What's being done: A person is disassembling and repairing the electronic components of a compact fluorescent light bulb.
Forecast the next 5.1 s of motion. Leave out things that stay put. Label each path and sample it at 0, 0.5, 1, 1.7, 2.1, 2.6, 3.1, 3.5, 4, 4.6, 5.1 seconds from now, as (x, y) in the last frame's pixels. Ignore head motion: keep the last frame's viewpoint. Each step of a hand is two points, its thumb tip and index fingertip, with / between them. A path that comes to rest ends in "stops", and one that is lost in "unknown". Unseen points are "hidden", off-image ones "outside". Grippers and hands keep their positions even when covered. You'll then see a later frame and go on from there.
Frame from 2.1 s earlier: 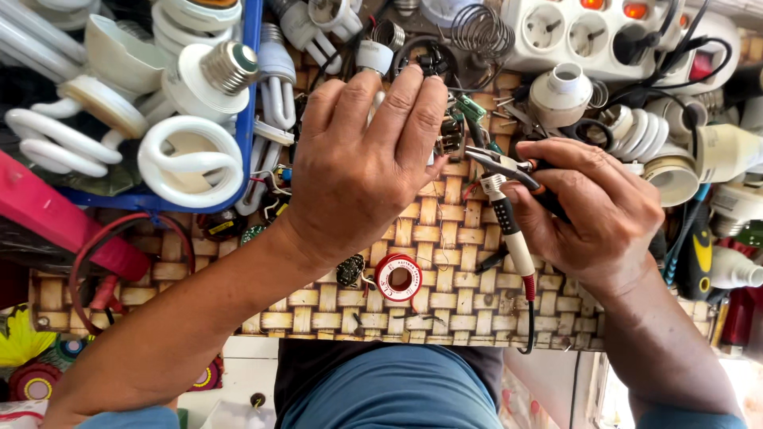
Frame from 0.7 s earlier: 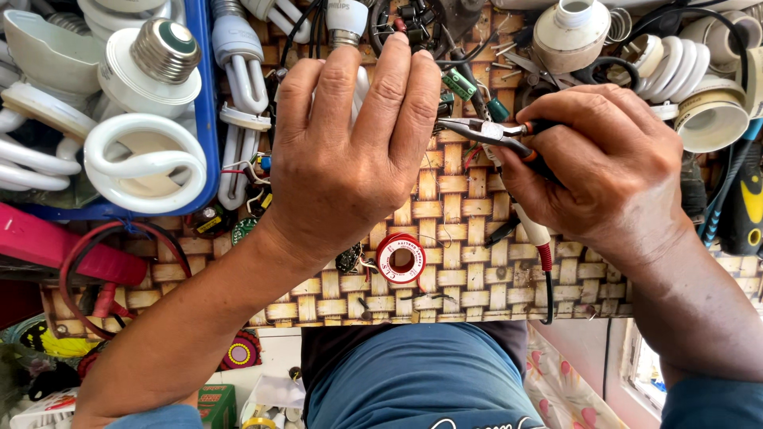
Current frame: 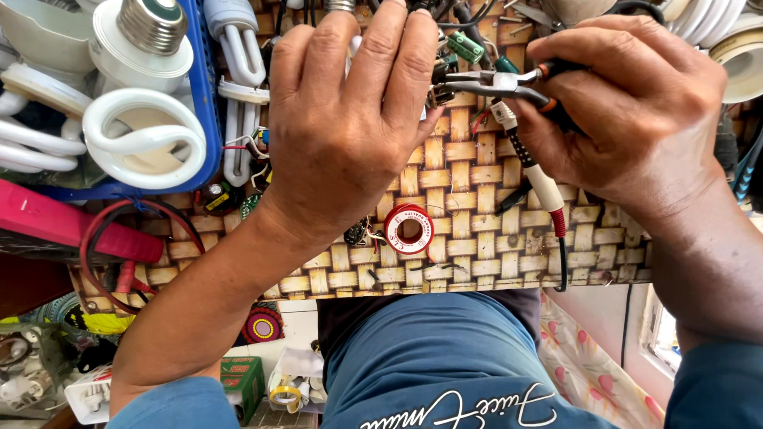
needle-nose pliers with black and orange handles: (510, 85) (504, 90) (506, 95) (502, 85) (495, 76) (502, 79) (504, 72) (504, 77) (530, 85) (504, 89) (507, 97)
opened compact fluorescent bulb with exposed circuit board: (429, 86) (435, 80) (433, 95) (420, 99) (412, 76) (419, 58) (416, 52) (427, 78) (425, 79) (430, 80) (437, 87)
left hand: (444, 73)/(422, 18) (426, 47)/(426, 22) (440, 83)/(424, 29) (463, 96)/(404, 23) (438, 75)/(380, 2) (430, 51)/(388, 1) (412, 44)/(386, 3) (440, 67)/(402, 16) (445, 75)/(407, 17) (450, 83)/(414, 14) (461, 89)/(422, 21)
right hand: (512, 101)/(548, 96) (507, 98)/(541, 93) (509, 87)/(558, 101) (512, 87)/(555, 93) (497, 85)/(542, 111) (499, 92)/(541, 111) (506, 81)/(543, 105) (512, 85)/(555, 113) (525, 97)/(557, 111) (502, 99)/(528, 102) (507, 109)/(547, 120)

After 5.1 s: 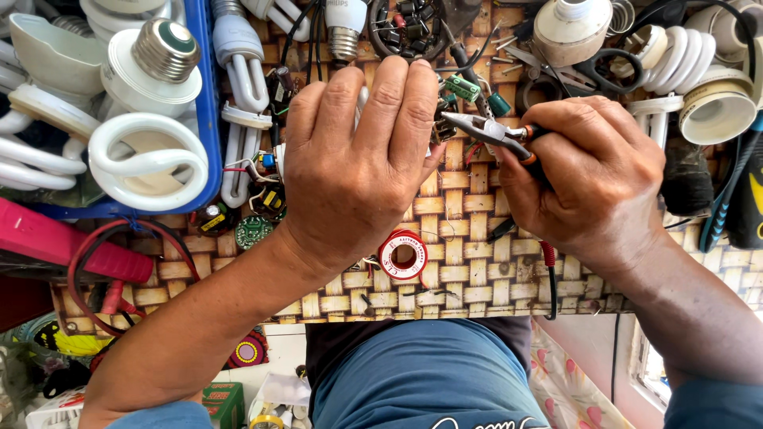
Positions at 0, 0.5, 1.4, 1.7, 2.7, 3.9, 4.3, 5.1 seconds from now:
needle-nose pliers with black and orange handles: (498, 133) (504, 128) (500, 132) (497, 139) (502, 147) (503, 144) (505, 142) (512, 145)
opened compact fluorescent bulb with exposed circuit board: (434, 124) (432, 123) (426, 115) (430, 111) (429, 105) (428, 124) (420, 121) (426, 121)
left hand: (456, 127)/(421, 65) (457, 130)/(416, 62) (452, 116)/(413, 54) (422, 96)/(415, 55) (418, 97)/(411, 53) (445, 131)/(411, 59) (400, 69)/(405, 63) (413, 89)/(413, 62)
right hand: (499, 145)/(535, 156) (502, 136)/(553, 149) (503, 142)/(527, 142) (493, 148)/(517, 156) (489, 159)/(510, 174) (494, 150)/(493, 184) (495, 148)/(493, 171) (494, 151)/(528, 181)

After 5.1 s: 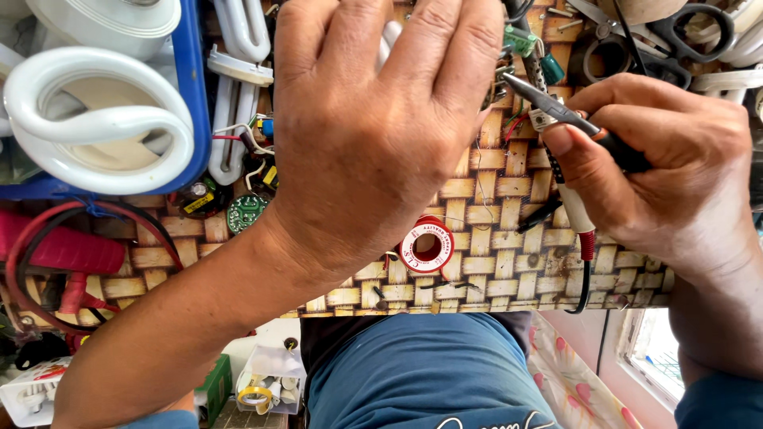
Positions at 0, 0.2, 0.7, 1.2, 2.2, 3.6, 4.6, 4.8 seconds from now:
needle-nose pliers with black and orange handles: (572, 119) (569, 117) (604, 105) (561, 119) (563, 125) (568, 94) (555, 88) (554, 91)
opened compact fluorescent bulb with exposed circuit board: (491, 81) (476, 90) (470, 94) (474, 76) (418, 45) (470, 93) (462, 93) (463, 93)
left hand: (479, 33)/outside (487, 110)/outside (496, 126)/(481, 17) (507, 86)/outside (497, 15)/(488, 14) (503, 113)/(479, 18) (486, 102)/(468, 11) (488, 104)/(470, 10)
right hand: (550, 125)/(584, 164) (553, 125)/(598, 166) (586, 103)/(609, 139) (548, 135)/(558, 145) (546, 143)/(577, 161) (564, 109)/(620, 133) (546, 102)/(609, 137) (547, 104)/(599, 138)

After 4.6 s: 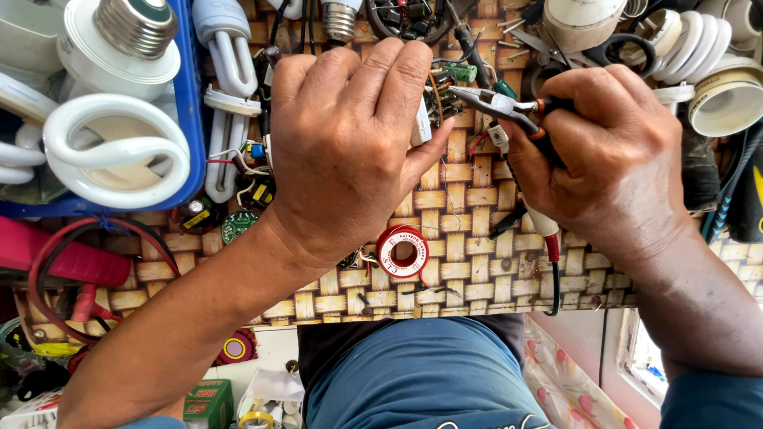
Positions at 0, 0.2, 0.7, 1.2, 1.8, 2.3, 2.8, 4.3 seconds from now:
needle-nose pliers with black and orange handles: (508, 107) (507, 110) (509, 108) (513, 112) (513, 122) (511, 122) (513, 120) (505, 122)
opened compact fluorescent bulb with exposed circuit board: (424, 114) (425, 114) (427, 116) (425, 117) (427, 125) (425, 123) (428, 125) (414, 102)
left hand: (449, 121)/(420, 49) (451, 123)/(421, 48) (453, 123)/(423, 51) (457, 127)/(424, 58) (462, 146)/(432, 69) (469, 148)/(440, 74) (476, 147)/(448, 75) (449, 124)/(422, 39)
right hand: (501, 120)/(558, 147) (502, 122)/(550, 148) (503, 123)/(566, 148) (509, 129)/(560, 147) (513, 138)/(551, 150) (517, 135)/(550, 148) (519, 137)/(541, 144) (512, 132)/(544, 148)

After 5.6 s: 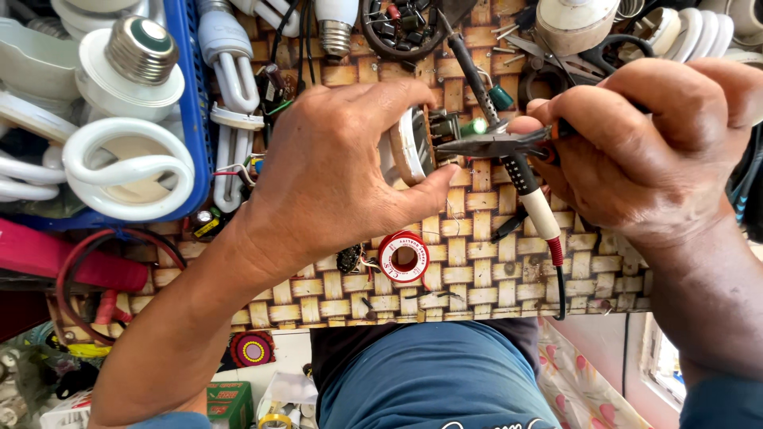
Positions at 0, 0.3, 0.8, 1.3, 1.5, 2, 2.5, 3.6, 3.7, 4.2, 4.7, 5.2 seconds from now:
needle-nose pliers with black and orange handles: (507, 144) (519, 125) (500, 123) (494, 129) (494, 129) (501, 122) (503, 125) (501, 129) (499, 126) stops
opened compact fluorescent bulb with exposed circuit board: (410, 144) (405, 120) (410, 119) (417, 120) (417, 119) (405, 115) (405, 119) (408, 123) (407, 120) (408, 116) (405, 107) (407, 107)
left hand: (447, 169)/(432, 107) (446, 143)/(419, 76) (441, 130)/(410, 61) (437, 126)/(413, 56) (436, 128)/(413, 56) (437, 133)/(402, 56) (441, 137)/(403, 63) (444, 135)/(398, 76) (445, 130)/(398, 68) (445, 125)/(401, 61) (440, 119)/(399, 55) (436, 110)/(397, 48)
right hand: (525, 111)/(562, 127) (526, 121)/(567, 126) (501, 121)/(546, 126) (507, 122)/(544, 124) (507, 121)/(545, 127) (512, 114)/(542, 118) (511, 117)/(540, 119) (510, 128)/(563, 151) (511, 124)/(563, 149) (499, 128)/(550, 151) (491, 136)/(531, 162) (493, 133)/(527, 156)

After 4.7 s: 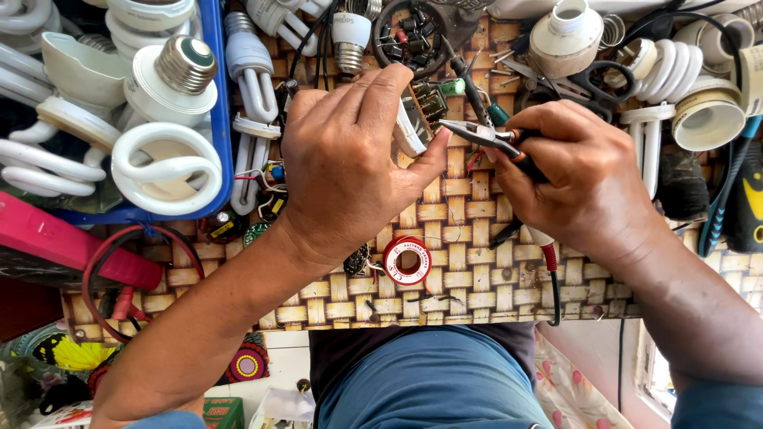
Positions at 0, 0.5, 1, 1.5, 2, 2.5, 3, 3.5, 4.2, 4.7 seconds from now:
needle-nose pliers with black and orange handles: (492, 137) (492, 138) (499, 133) (499, 133) (501, 137) (505, 139) (516, 140) (513, 136) (502, 142) (505, 136)
opened compact fluorescent bulb with exposed circuit board: (411, 122) (414, 121) (415, 117) (418, 126) (414, 122) (416, 127) (426, 128) (430, 130) (432, 139) (425, 144)
left hand: (443, 133)/(408, 76) (440, 124)/(406, 69) (450, 125)/(405, 76) (447, 128)/(406, 77) (444, 134)/(407, 74) (449, 135)/(409, 77) (452, 127)/(418, 70) (454, 124)/(421, 68) (451, 135)/(421, 81) (452, 151)/(423, 90)
right hand: (488, 149)/(525, 174) (491, 147)/(521, 168) (493, 144)/(519, 169) (499, 142)/(531, 177) (501, 145)/(539, 168) (505, 144)/(537, 162) (518, 153)/(545, 152) (513, 138)/(543, 146) (514, 130)/(541, 151) (506, 132)/(547, 144)

